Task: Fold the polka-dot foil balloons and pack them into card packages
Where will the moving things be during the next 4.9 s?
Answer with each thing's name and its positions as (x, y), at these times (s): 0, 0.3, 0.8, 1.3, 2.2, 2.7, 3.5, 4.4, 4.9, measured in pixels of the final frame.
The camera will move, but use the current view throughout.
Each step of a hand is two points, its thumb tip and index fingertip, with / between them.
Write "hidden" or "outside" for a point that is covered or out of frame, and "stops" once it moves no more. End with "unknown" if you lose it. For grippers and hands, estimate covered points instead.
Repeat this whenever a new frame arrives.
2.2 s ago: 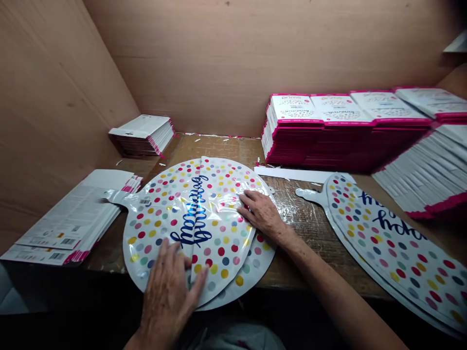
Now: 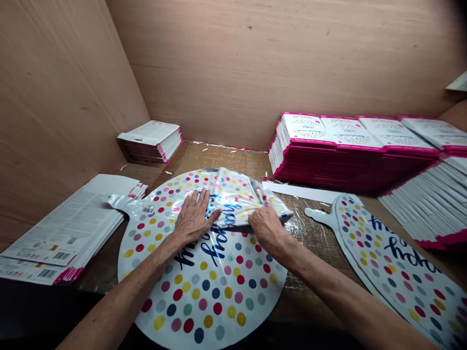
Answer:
polka-dot foil balloon: (241, 202) (257, 209) (221, 258) (208, 223) (221, 218) (220, 224) (233, 265) (235, 261) (233, 251)
white and pink card package: (77, 218) (77, 218) (77, 218) (77, 218) (77, 218) (77, 218) hidden (197, 213) (197, 206)
left hand: (219, 209)/(210, 192) (228, 222)/(223, 225) (191, 251)/(193, 244) (191, 232)/(186, 231) (208, 224)/(205, 223) (205, 222)/(197, 214) unknown

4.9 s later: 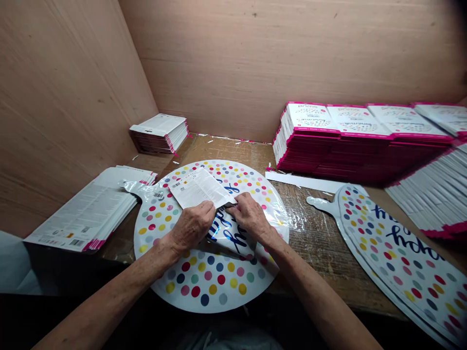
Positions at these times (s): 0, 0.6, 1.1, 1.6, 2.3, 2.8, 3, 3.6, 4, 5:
polka-dot foil balloon: (233, 233) (228, 216) (220, 235) hidden hidden hidden hidden hidden hidden hidden
white and pink card package: (201, 191) (204, 186) (207, 193) (220, 206) (244, 234) (250, 238) (255, 242) (255, 233) (264, 232) (188, 170)
left hand: (208, 212)/(211, 219) (212, 205)/(199, 193) (177, 199)/(221, 192) (210, 203)/(227, 208) (243, 227)/(247, 215) (250, 233)/(256, 220) (255, 238)/(260, 226) (248, 262)/(244, 266) (252, 249)/(240, 237) (161, 169)/(166, 177)
right hand: (230, 209)/(232, 202) (228, 230)/(237, 200) (232, 253)/(218, 239) unknown

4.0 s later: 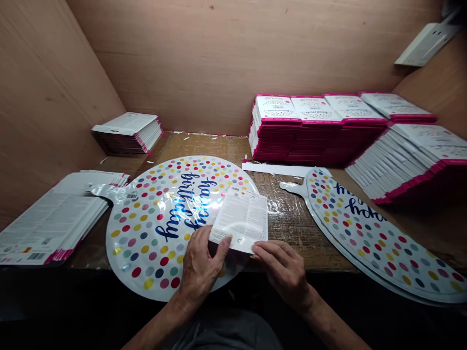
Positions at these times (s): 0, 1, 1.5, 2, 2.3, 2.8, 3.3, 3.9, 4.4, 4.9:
polka-dot foil balloon: (184, 216) (184, 216) (184, 216) (203, 219) (205, 219) (179, 229) (206, 222) (204, 205) (207, 208) (210, 185)
white and pink card package: (241, 220) (164, 169) (124, 122) stops
left hand: (228, 236)/(218, 227) (130, 169)/(138, 177) (107, 145)/(111, 153) (119, 231)/(119, 242) (107, 218)/(112, 224) (120, 213)/(119, 208) (185, 240)/(175, 238) (162, 216)/(147, 256) (169, 211)/(187, 207) (177, 190)/(173, 186)
right hand: (257, 257)/(250, 252) (160, 196)/(166, 205) unknown

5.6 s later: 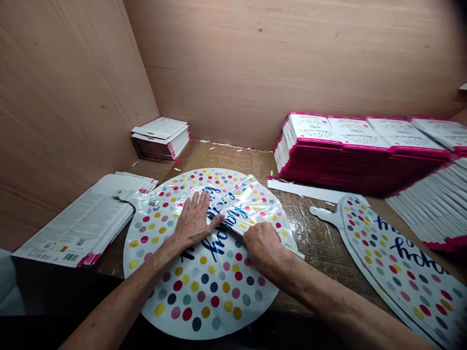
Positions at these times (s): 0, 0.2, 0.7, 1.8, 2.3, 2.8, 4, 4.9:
polka-dot foil balloon: (250, 212) (258, 207) (226, 243) (209, 238) (209, 219) (207, 222) (236, 249) (242, 242)
white and pink card package: (82, 218) (82, 218) (82, 218) (82, 218) (82, 218) (82, 218) (90, 216) (217, 198)
left hand: (221, 216)/(208, 196) (223, 220)/(215, 218) (197, 239)/(198, 229) (190, 237)/(210, 228) (196, 226)/(191, 218) (207, 232)/(198, 211) (103, 206)/(101, 211) (215, 219)/(217, 222)
right hand: (251, 245)/(247, 241) (248, 254)/(244, 241) (248, 252)/(233, 242) (226, 267)/(209, 257) (219, 208)/(223, 219) (213, 205)/(218, 202) (240, 230)/(244, 236) (236, 222)/(237, 202)

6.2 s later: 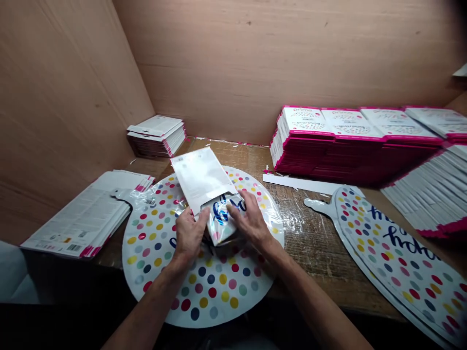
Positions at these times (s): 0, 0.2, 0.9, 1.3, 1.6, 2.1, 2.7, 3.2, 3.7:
polka-dot foil balloon: (223, 218) (224, 227) (216, 244) hidden hidden hidden hidden hidden hidden
white and pink card package: (203, 179) (209, 186) (211, 199) (213, 207) (221, 219) (243, 239) (255, 242) (256, 246) (273, 244)
right hand: (228, 212)/(235, 198) (233, 246)/(232, 218) (225, 250)/(212, 228) unknown

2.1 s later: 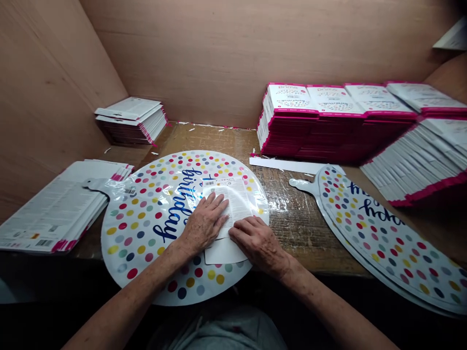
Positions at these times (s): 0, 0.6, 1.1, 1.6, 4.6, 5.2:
polka-dot foil balloon: (184, 216) (184, 216) (184, 216) (184, 216) (201, 216) (204, 216)
white and pink card package: (228, 220) (237, 221) (238, 224) (255, 221) (126, 106) (126, 106)
left hand: (226, 216)/(229, 203) (233, 218)/(235, 205) (235, 277)/(233, 258) (237, 236)/(222, 220) (117, 209)/(122, 217) (136, 202)/(136, 206)
right hand: (234, 236)/(232, 236) (250, 270)/(260, 265) (253, 275)/(248, 259) (261, 272)/(256, 255) (133, 192)/(143, 195) (143, 195)/(143, 201)

